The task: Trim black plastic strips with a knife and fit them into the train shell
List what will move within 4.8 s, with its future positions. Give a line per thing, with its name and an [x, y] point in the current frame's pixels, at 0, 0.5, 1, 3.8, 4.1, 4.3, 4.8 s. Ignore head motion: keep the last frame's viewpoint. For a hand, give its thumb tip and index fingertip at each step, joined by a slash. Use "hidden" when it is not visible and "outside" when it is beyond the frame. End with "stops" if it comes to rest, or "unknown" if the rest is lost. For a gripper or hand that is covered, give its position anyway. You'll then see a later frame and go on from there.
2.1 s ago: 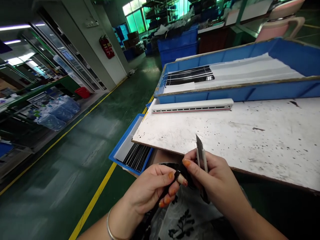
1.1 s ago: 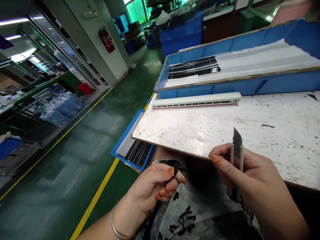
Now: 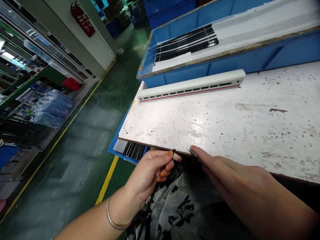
utility knife: [201, 161] [186, 158] [182, 155] hidden [188, 156] [186, 156] [184, 155]
black plastic strip: [154, 195] [159, 180] [160, 174] stops
left hand: [175, 152]/[181, 160] [177, 153]/[180, 163] [178, 152]/[170, 170] [177, 152]/[178, 165] [176, 153]/[181, 160] [175, 154]/[181, 160] [175, 154]/[175, 165]
right hand: [225, 179]/[195, 149] [211, 180]/[185, 149] [200, 179]/[184, 148] unknown

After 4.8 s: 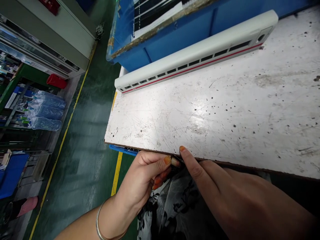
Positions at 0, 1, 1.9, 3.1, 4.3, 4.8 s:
black plastic strip: [153, 189] [153, 190] [146, 201] [151, 200] [162, 188] [162, 186]
left hand: [172, 159]/[173, 175] [173, 159]/[179, 165] [170, 157]/[178, 166] [175, 164]/[178, 170] [181, 159]/[176, 182] [180, 160]/[173, 184]
right hand: [211, 180]/[185, 150] [208, 180]/[185, 150] [215, 191]/[184, 150] [217, 196]/[184, 150] [216, 184]/[189, 151] [205, 179]/[186, 151]

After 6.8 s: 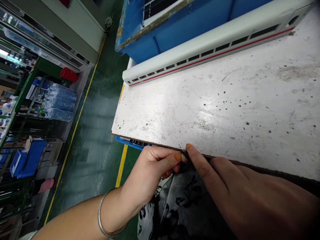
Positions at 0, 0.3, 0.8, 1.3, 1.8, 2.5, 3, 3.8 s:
utility knife: [188, 157] [188, 157] [188, 157] [187, 158] [187, 158] [187, 157] [198, 159] [200, 160]
black plastic strip: [163, 179] [163, 179] [163, 179] [163, 178] [162, 179] [162, 183] [151, 212] [95, 191]
left hand: [184, 153]/[177, 175] [186, 153]/[178, 175] [185, 153]/[177, 175] [184, 154]/[177, 175] [184, 154]/[177, 175] [185, 155]/[179, 175] [180, 161]/[186, 171] [163, 182]/[170, 169]
right hand: [206, 175]/[195, 145] [204, 173]/[194, 144] [206, 173]/[194, 144] [201, 179]/[192, 144] [200, 176]/[193, 144] [223, 190]/[192, 149] [235, 190]/[197, 147] [237, 179]/[195, 148]

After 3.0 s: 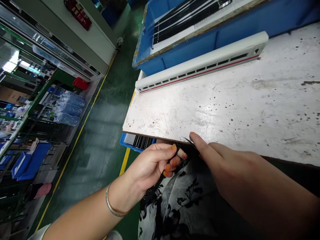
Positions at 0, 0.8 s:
black plastic strip: [157, 185] [119, 159]
left hand: [180, 146]/[185, 156] [168, 154]/[173, 147]
right hand: [224, 171]/[193, 137] [225, 162]/[192, 137]

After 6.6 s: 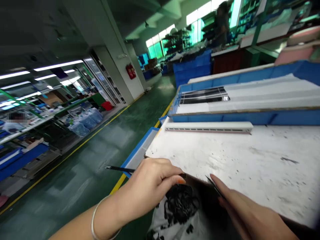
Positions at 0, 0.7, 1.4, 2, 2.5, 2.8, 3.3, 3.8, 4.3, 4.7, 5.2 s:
utility knife: [218, 191] [216, 187] [209, 188] [209, 188] [209, 188] [209, 188] [210, 188] [209, 189] [210, 188] [209, 189] [213, 189]
black plastic strip: [142, 173] [189, 208] [191, 205] [191, 205] [190, 205] [190, 205] [190, 204] [190, 204] [191, 205] [190, 205] [186, 211]
left hand: [182, 176]/[186, 182] [208, 184]/[207, 199] [209, 187]/[203, 201] [208, 186]/[203, 200] [209, 186]/[203, 201] [209, 186]/[204, 200] [209, 186]/[204, 200] [209, 186]/[204, 200] [209, 186]/[203, 200] [209, 187]/[204, 201] [202, 182]/[210, 195]
right hand: [231, 213]/[215, 180] [256, 231]/[218, 181] [237, 216]/[211, 183] [238, 217]/[212, 182] [239, 217]/[212, 182] [238, 217]/[212, 183] [238, 217]/[213, 182] [231, 216]/[213, 182] [237, 216]/[213, 183] [231, 217]/[212, 182] [251, 227]/[215, 184]

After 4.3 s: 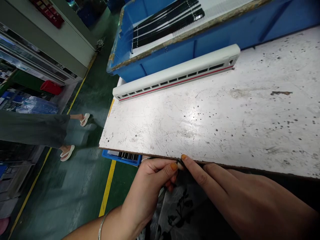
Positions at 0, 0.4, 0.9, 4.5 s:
black plastic strip: [159, 201] [159, 200] [151, 217] outside
left hand: [182, 163]/[175, 183] [182, 163]/[176, 183] [172, 164]/[183, 175] outside
right hand: [216, 187]/[185, 158] [208, 186]/[185, 156] [231, 195]/[188, 159] unknown

